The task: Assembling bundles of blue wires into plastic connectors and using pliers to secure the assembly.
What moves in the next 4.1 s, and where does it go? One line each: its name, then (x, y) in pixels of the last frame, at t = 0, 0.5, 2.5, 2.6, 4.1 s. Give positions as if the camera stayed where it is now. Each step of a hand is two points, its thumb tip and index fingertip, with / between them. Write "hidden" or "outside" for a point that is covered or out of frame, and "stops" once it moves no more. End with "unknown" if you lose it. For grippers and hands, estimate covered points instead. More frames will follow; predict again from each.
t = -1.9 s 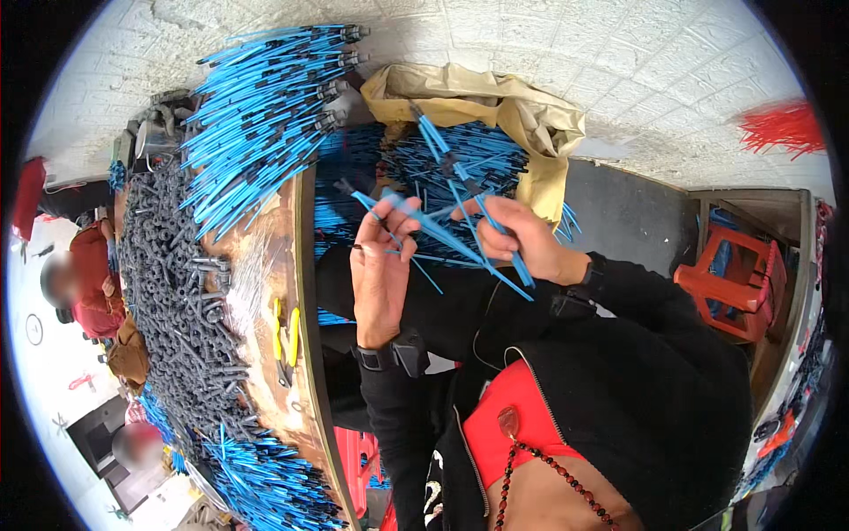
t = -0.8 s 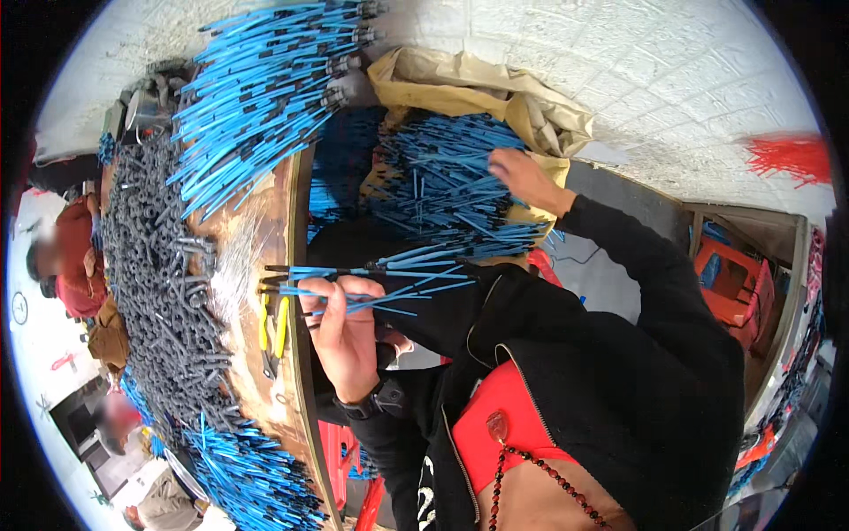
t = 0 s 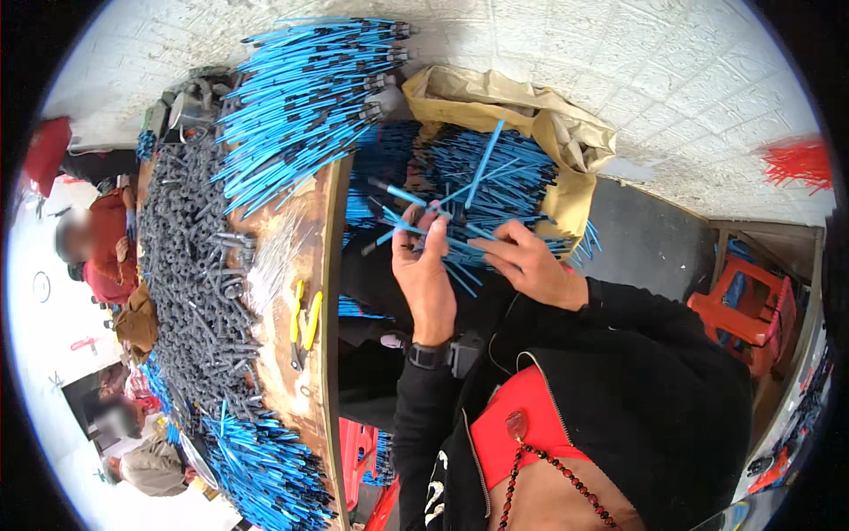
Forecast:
bundle of blue rods with black tips: (435, 228) (425, 249) (451, 228) (453, 230) (361, 253)
left hand: (426, 221)/(418, 212) (391, 248)/(383, 243) (436, 206)/(418, 189) (442, 202)/(422, 186) (359, 236)/(362, 225)
right hand: (492, 258)/(477, 239) (499, 265)/(488, 253) (461, 213)/(459, 203) (464, 211)/(463, 200) (548, 153)/(528, 142)

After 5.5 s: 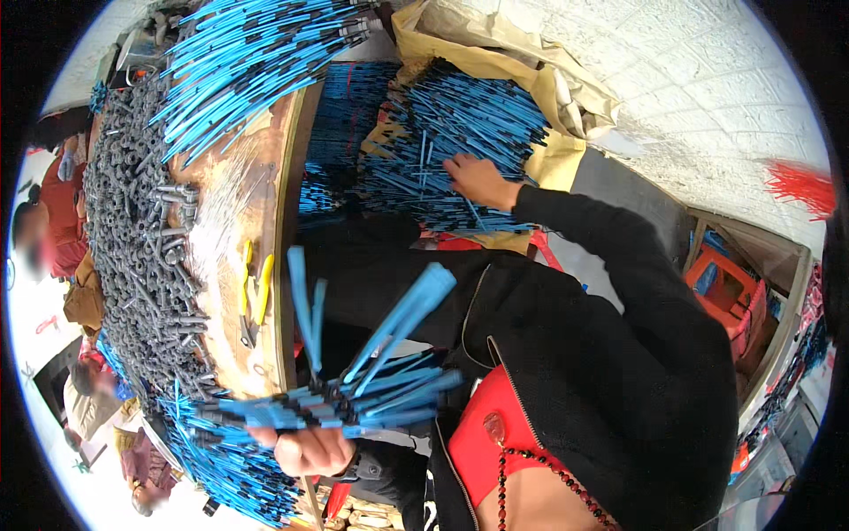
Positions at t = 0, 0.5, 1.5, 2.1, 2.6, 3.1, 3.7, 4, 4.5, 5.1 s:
bundle of blue rods with black tips: (334, 398) (320, 342) (308, 370) (316, 447) (314, 408) (313, 418) (312, 427) (315, 437) (336, 430) (327, 405)
left hand: (278, 451)/(256, 420) (291, 379)/(246, 343) (300, 389)/(285, 364) (323, 463)/(327, 444) (313, 440)/(311, 431) (317, 430)/(313, 419) (298, 420)/(294, 405) (301, 431)/(286, 414) (330, 446)/(299, 437) (311, 412)/(302, 411)
right hand: (452, 185)/(454, 176) (479, 135)/(476, 122) (368, 330)/(349, 327) (439, 179)/(437, 173) (364, 172)/(366, 166) (415, 153)/(408, 146) (491, 115)/(491, 99) (451, 169)/(436, 152) (368, 404)/(367, 402) (348, 379)/(342, 376)

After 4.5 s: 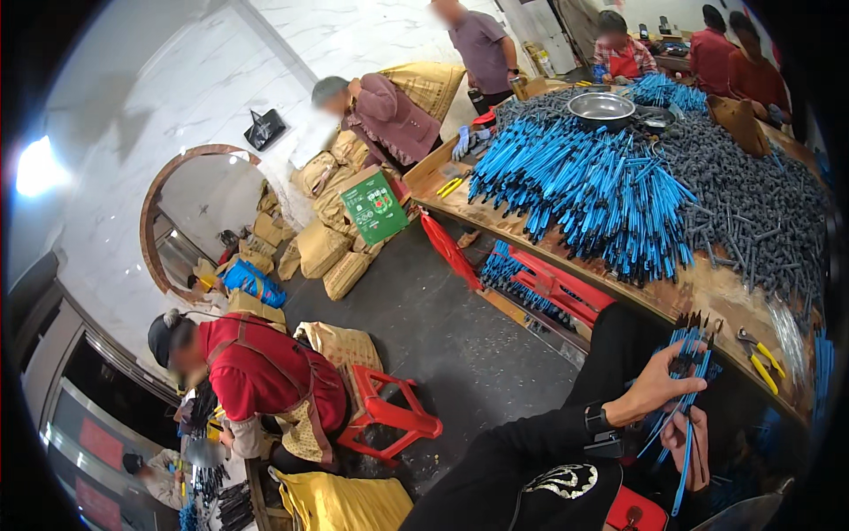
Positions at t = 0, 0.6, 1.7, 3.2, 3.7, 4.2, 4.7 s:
bundle of blue rods with black tips: (681, 378) (683, 371) (717, 353) (704, 343) (698, 357) (672, 410) (667, 423)
left hand: (701, 385)/(702, 350) (700, 365)/(696, 351) (726, 355)/(729, 343) (712, 357)/(720, 343) (718, 355)/(729, 345) (688, 405)/(698, 401) (683, 415)/(692, 413)
right hand: (680, 413)/(673, 408) (691, 400)/(689, 392) (732, 442)/(736, 433) (723, 323)/(725, 312) (755, 310)/(757, 296) (720, 400)/(722, 378) (706, 416)/(710, 387)

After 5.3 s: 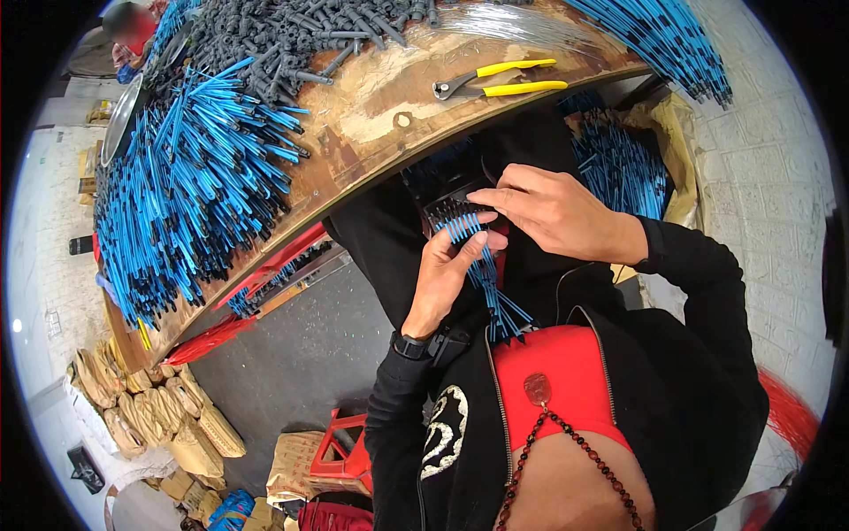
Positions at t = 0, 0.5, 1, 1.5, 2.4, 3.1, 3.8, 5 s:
bundle of blue rods with black tips: (480, 263) (485, 266) (485, 268) (482, 263) (474, 224) (445, 206) (428, 200) (438, 187)
left hand: (485, 235)/(492, 216) (490, 239)/(500, 220) (494, 241)/(504, 224) (493, 241)/(503, 226) (469, 170)/(471, 150) (441, 162)/(443, 145) (427, 161)/(430, 143) (437, 157)/(446, 140)
right hand: (511, 214)/(478, 193) (510, 218)/(482, 197) (512, 220)/(482, 202) (503, 219)/(474, 198) (497, 32)/(501, 25) (496, 5)/(497, 3) (438, 65)/(432, 59) (473, 117)/(420, 94)

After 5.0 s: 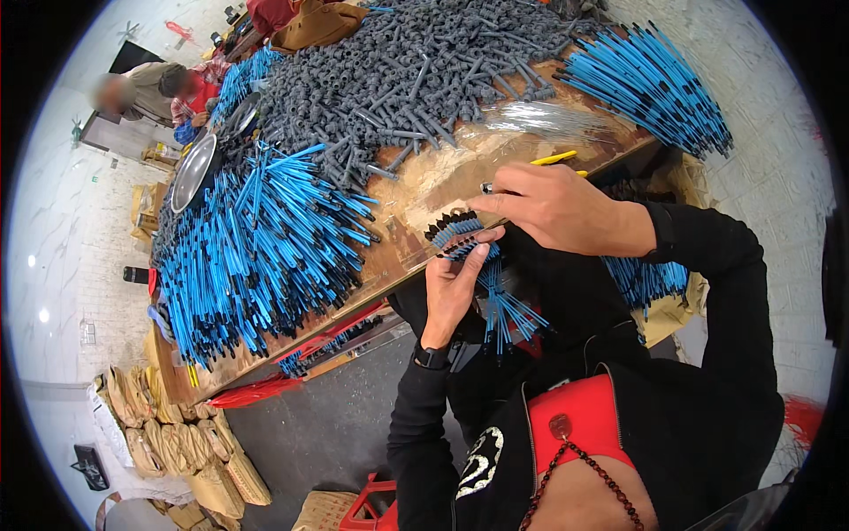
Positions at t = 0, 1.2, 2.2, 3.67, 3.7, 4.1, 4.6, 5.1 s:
bundle of blue rods with black tips: (487, 272) (500, 266) (501, 264) (506, 262) (506, 262) (502, 261) (509, 261) (509, 262)
thin metal wire: (471, 234) (472, 237) (469, 234) (453, 239) stops
left hand: (486, 247)/(493, 233) (493, 245)/(499, 230) (500, 240)/(505, 224) (504, 239)/(508, 222) stops
right hand: (512, 217)/(474, 202) (512, 220)/(487, 203) (518, 208)/(485, 196) (511, 225)/(480, 197) (511, 227)/(479, 198) (524, 224)/(481, 191) (524, 221)/(487, 190) (524, 228)/(491, 189)

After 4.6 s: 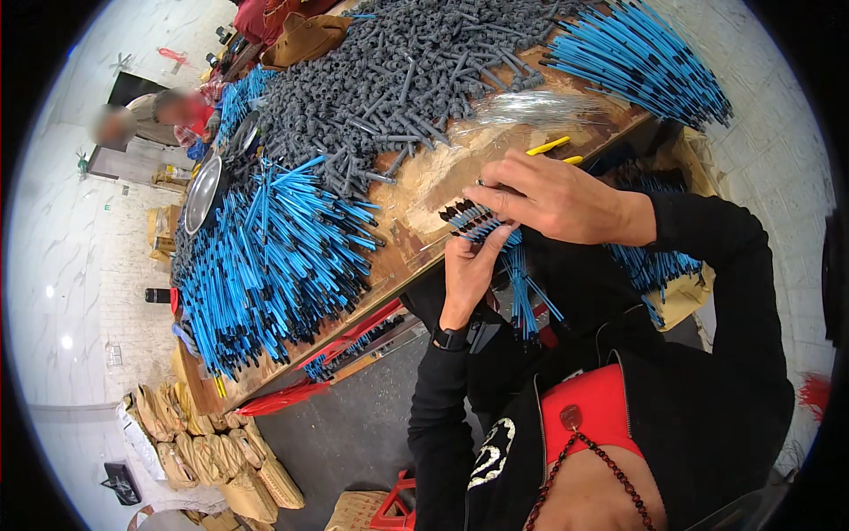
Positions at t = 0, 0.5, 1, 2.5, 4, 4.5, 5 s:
bundle of blue rods with black tips: (508, 255) (509, 255) (504, 254) (503, 259) (472, 272) (462, 270) (486, 277)
left hand: (505, 232)/(508, 215) (504, 233)/(503, 217) (498, 228)/(504, 212) (500, 237)/(504, 218) (482, 255)/(482, 237) (444, 278)/(434, 266) (479, 258)/(465, 221)
right hand: (513, 215)/(472, 189) (515, 222)/(475, 188) (531, 198)/(501, 167) (529, 177)/(506, 155) (511, 233)/(492, 222) (429, 250)/(417, 243) (465, 289)/(447, 282)

